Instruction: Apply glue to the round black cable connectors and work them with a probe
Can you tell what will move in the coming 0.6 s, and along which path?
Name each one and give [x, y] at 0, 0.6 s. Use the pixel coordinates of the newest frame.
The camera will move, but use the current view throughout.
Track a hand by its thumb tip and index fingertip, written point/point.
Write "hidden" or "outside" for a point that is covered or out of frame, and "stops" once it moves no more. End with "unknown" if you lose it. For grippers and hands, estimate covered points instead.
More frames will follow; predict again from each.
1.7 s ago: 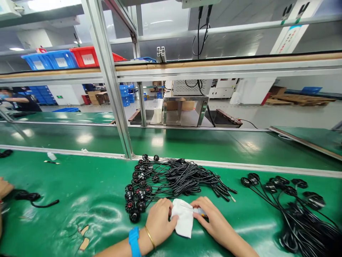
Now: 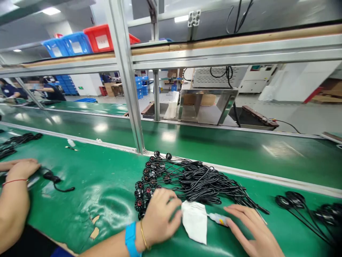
left hand: [177, 209]/[179, 203] [155, 206]/[159, 184]
right hand: [228, 221]/[225, 210] [227, 194]/[222, 187]

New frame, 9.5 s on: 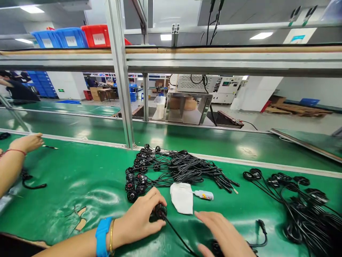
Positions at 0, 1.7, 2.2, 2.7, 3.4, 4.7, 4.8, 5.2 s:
black cable with round connector: [160, 211] [170, 199] [171, 200] [169, 199] [168, 200] stops
left hand: [160, 223]/[166, 210] [172, 201]/[174, 194] [174, 202]/[173, 195] [174, 201]/[172, 194] [174, 203]/[173, 194] [174, 204]/[174, 192] [174, 203]/[174, 192] [171, 209]/[173, 197]
right hand: [196, 238]/[191, 211] [180, 205]/[177, 208] [181, 205]/[180, 212] [177, 206]/[176, 212] [178, 206]/[177, 213] [177, 208]/[178, 218] stops

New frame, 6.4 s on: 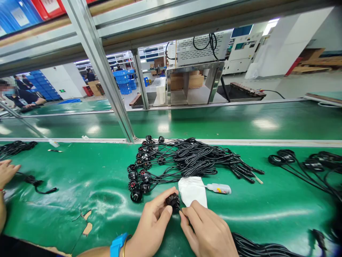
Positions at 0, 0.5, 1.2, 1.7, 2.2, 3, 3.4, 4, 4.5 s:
small white glue bottle: [220, 188] [220, 188] [220, 188] [220, 188] [220, 188] [214, 189] [222, 186] [226, 179] [220, 185]
black cable with round connector: [173, 203] [175, 204] [174, 205] [174, 206] [172, 210] [170, 210] [174, 213] [175, 208] [175, 203]
left hand: [174, 204]/[177, 189] [177, 207]/[179, 192] [174, 205]/[177, 192] [176, 208]/[178, 194] [180, 220]/[175, 204] [180, 219]/[178, 200] [182, 224]/[180, 206] [179, 212]/[177, 201] [181, 206]/[177, 196]
right hand: [186, 212]/[187, 221] [187, 210]/[186, 218] [189, 210]/[183, 210] [188, 211]/[185, 216] [186, 218]/[181, 220] [216, 193]/[214, 187] [220, 184]/[217, 184] [222, 178]/[216, 174] [214, 188]/[214, 179]

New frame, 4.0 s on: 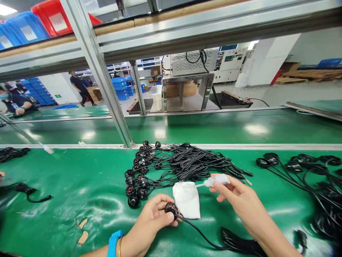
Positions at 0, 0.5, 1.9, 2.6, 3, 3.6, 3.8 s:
small white glue bottle: [217, 181] [213, 187] [226, 203] [211, 194] [209, 191] stops
right hand: [213, 180]/[209, 177] [207, 189]/[208, 182] [216, 204]/[216, 199] [208, 192]/[207, 187] [185, 217]/[180, 216] [186, 218]/[182, 219] [185, 220]/[182, 220]

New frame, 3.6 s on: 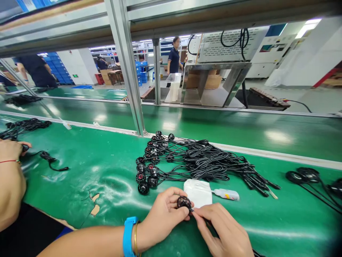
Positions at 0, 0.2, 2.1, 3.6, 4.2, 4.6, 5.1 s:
black cable with round connector: [184, 204] [183, 205] [180, 201] [179, 201] [179, 200] stops
thin metal probe: hidden hidden hidden [215, 211] [207, 215] [212, 213] [209, 206]
left hand: [192, 212]/[187, 199] [191, 215]/[188, 201] [187, 212]/[190, 198] [188, 211]/[190, 205] [189, 210]/[190, 201] [186, 208]/[188, 199] [190, 206]/[190, 199]

